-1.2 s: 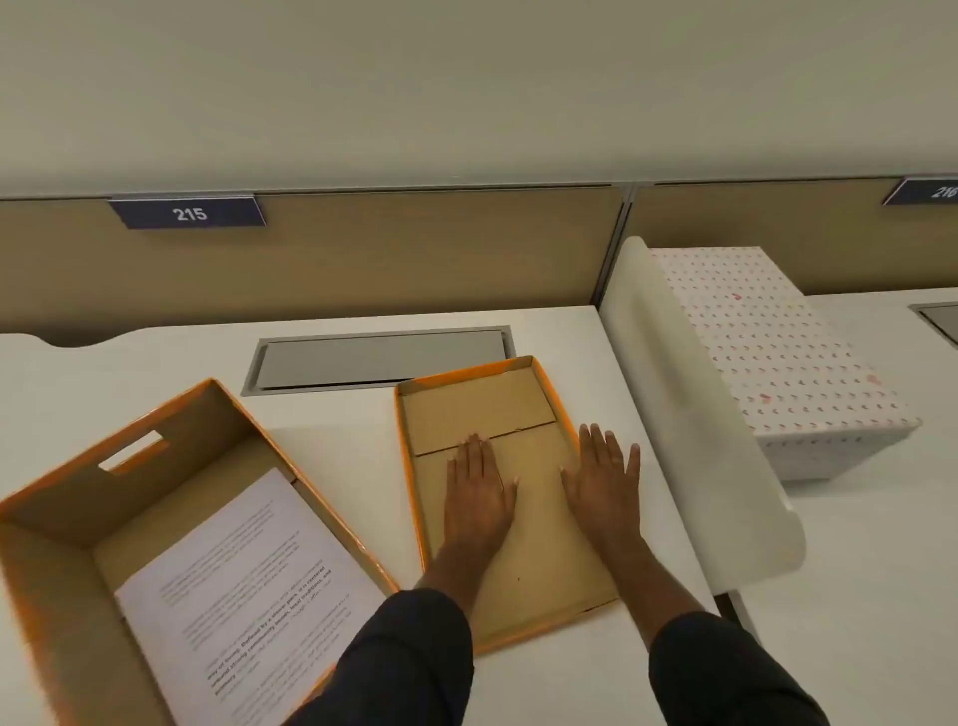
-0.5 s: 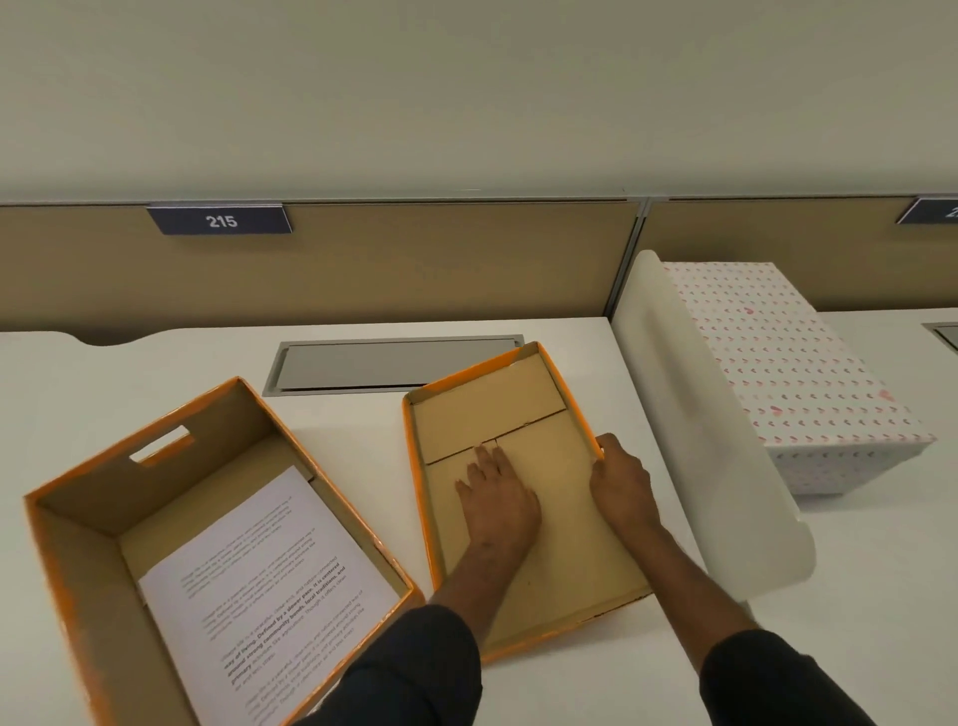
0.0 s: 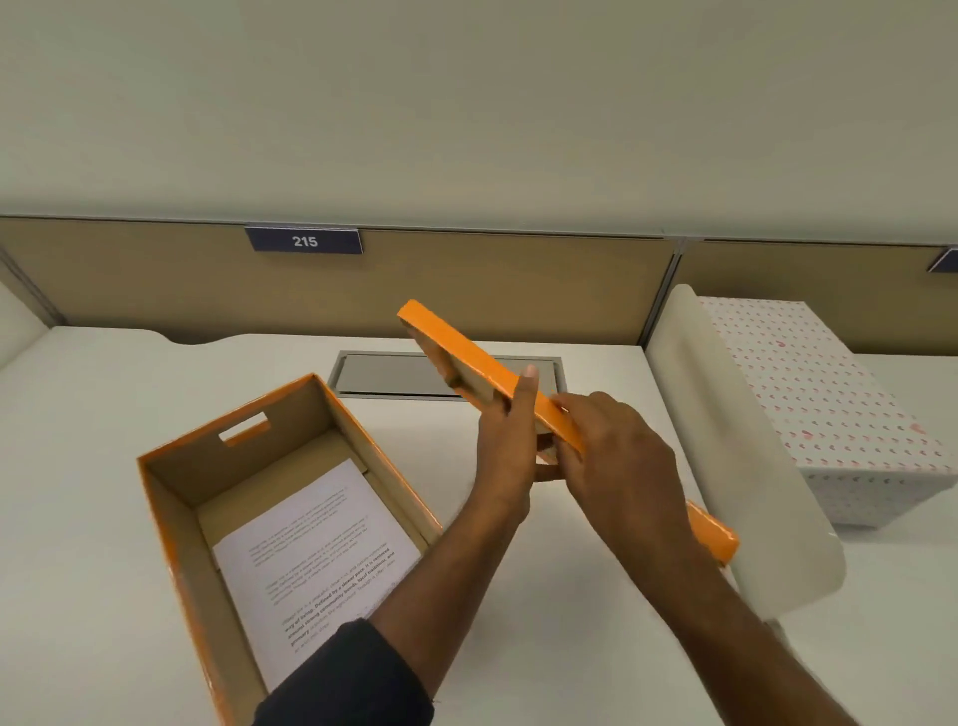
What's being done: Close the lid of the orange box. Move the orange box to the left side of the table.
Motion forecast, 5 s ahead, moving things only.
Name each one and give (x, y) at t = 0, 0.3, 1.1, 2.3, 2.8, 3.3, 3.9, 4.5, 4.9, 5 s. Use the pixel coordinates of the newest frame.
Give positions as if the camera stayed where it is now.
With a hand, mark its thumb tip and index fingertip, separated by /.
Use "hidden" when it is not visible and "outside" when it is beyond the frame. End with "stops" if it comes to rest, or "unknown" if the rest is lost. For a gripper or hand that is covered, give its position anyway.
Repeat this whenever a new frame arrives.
orange box lid: (557, 427) (462, 426) (262, 531) (266, 539) (283, 539) (274, 542) (271, 542) (265, 539) (275, 536) (278, 537)
orange cardboard box: (292, 546) (292, 546) (292, 546) (292, 546) (292, 546) (292, 546) (292, 546) (297, 564) (303, 560) (305, 561)
left hand: (530, 367)/(552, 399) (420, 403)/(417, 392) (142, 497)/(122, 468) (174, 525)/(115, 492) (150, 429)/(150, 434) (151, 436)/(153, 462) (146, 437)/(159, 436) (187, 556)/(129, 520) (210, 561)/(142, 528) (214, 562)/(148, 529)
right hand: (549, 440)/(559, 400) (449, 499)/(461, 447) (362, 490)/(401, 471) (355, 495)/(401, 471) (332, 498)/(375, 457) (332, 504)/(375, 461) (331, 502)/(370, 460) (339, 502)/(366, 442) (338, 503)/(351, 443) (334, 505)/(346, 445)

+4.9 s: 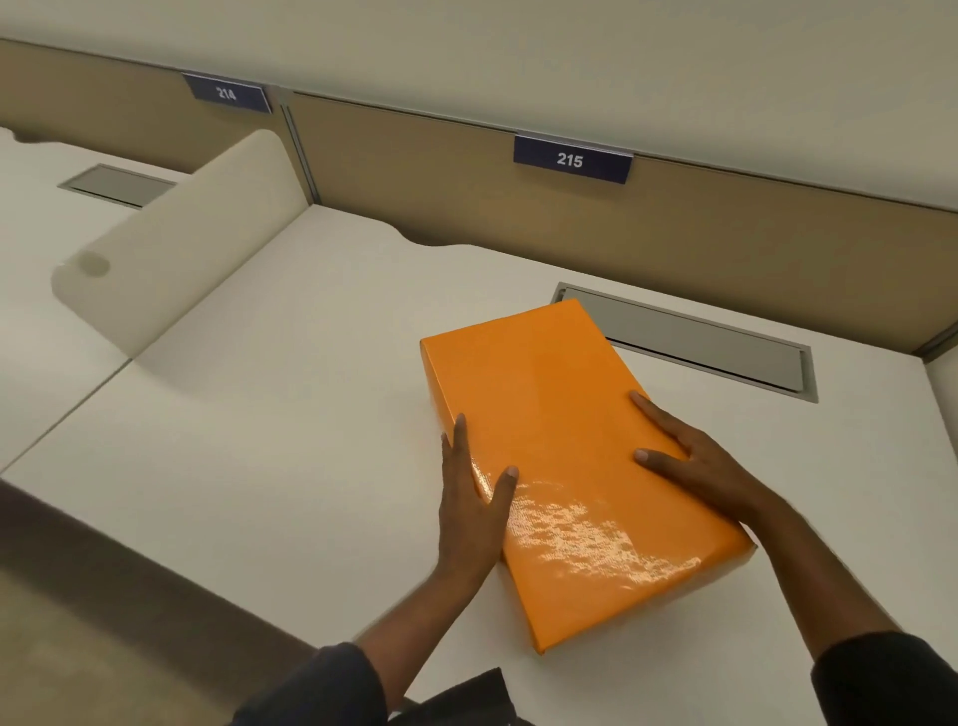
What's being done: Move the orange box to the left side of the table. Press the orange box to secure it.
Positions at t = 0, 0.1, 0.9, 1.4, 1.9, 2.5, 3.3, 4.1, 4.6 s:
orange box lid: (566, 457) (567, 458) (339, 297) (248, 244) (255, 250) (252, 247) (240, 230) (243, 219) (243, 220)
orange cardboard box: (563, 482) (564, 483) (371, 339) (283, 289) (282, 290) (275, 285) (253, 265) (246, 249) (241, 247)
left hand: (514, 461)/(458, 412) (512, 462)/(459, 414) (270, 288)/(253, 252) (199, 229)/(196, 206) (208, 238)/(202, 215) (260, 252)/(240, 227) (239, 235)/(233, 208) (240, 224)/(239, 197) (241, 221)/(241, 195)
right hand: (638, 447)/(641, 389) (638, 448)/(637, 389) (387, 293)/(409, 246) (284, 245)/(320, 220) (288, 249)/(321, 228) (259, 253)/(277, 227) (236, 235)/(263, 213) (234, 223)/(265, 204) (234, 221)/(267, 203)

